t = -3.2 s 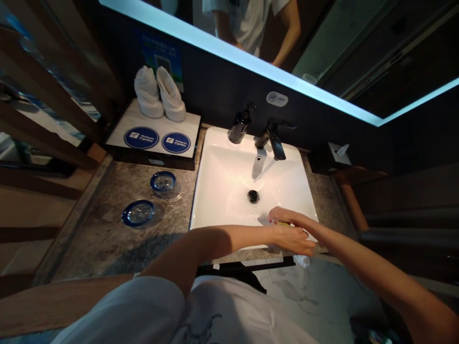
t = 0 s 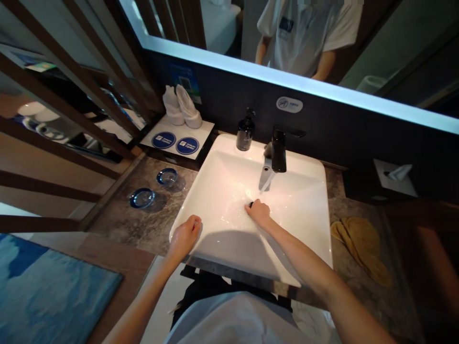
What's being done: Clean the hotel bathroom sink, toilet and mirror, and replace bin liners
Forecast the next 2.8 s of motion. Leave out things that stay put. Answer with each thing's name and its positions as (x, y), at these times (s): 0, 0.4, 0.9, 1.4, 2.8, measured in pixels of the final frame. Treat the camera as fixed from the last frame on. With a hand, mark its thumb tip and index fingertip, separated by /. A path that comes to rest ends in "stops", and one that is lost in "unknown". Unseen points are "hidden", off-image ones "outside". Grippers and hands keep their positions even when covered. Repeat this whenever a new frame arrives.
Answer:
right hand: (245, 205)/(255, 205) (245, 206)/(247, 199) (266, 229)/(260, 226) (250, 177)/(248, 183) (265, 180)/(261, 179)

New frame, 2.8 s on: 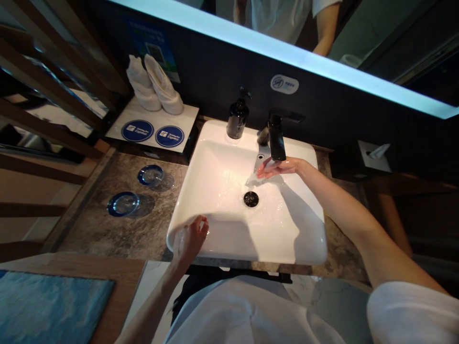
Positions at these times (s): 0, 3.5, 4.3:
left hand: (204, 222)/(204, 222) (299, 118)/(295, 114) (300, 118)/(295, 114)

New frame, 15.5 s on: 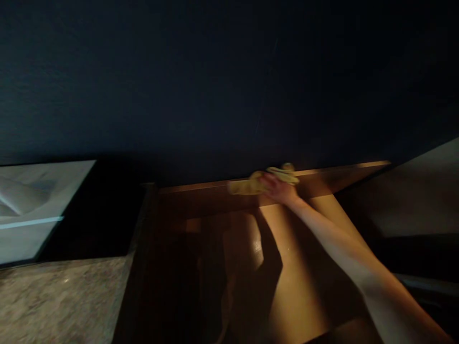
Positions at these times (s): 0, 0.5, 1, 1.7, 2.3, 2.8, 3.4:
yellow cleaning cloth: hidden hidden outside outside (30, 330) hidden (12, 329)

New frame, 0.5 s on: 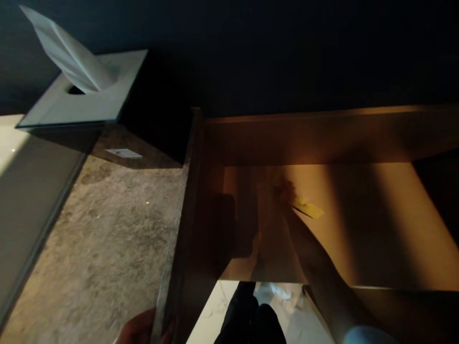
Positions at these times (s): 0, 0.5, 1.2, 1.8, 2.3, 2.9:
yellow cleaning cloth: hidden outside (33, 273) (131, 176) outside (122, 179)

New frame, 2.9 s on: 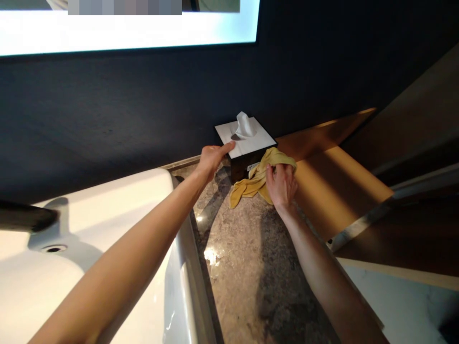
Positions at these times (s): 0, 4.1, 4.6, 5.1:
yellow cleaning cloth: (261, 178) (212, 170) (225, 202) (241, 241)
left hand: (234, 143)/(221, 155) (209, 169)/(221, 169) unknown
right hand: (269, 168)/(273, 168) (271, 139)/(271, 138) (271, 141)/(270, 140) (267, 165)/(272, 154)

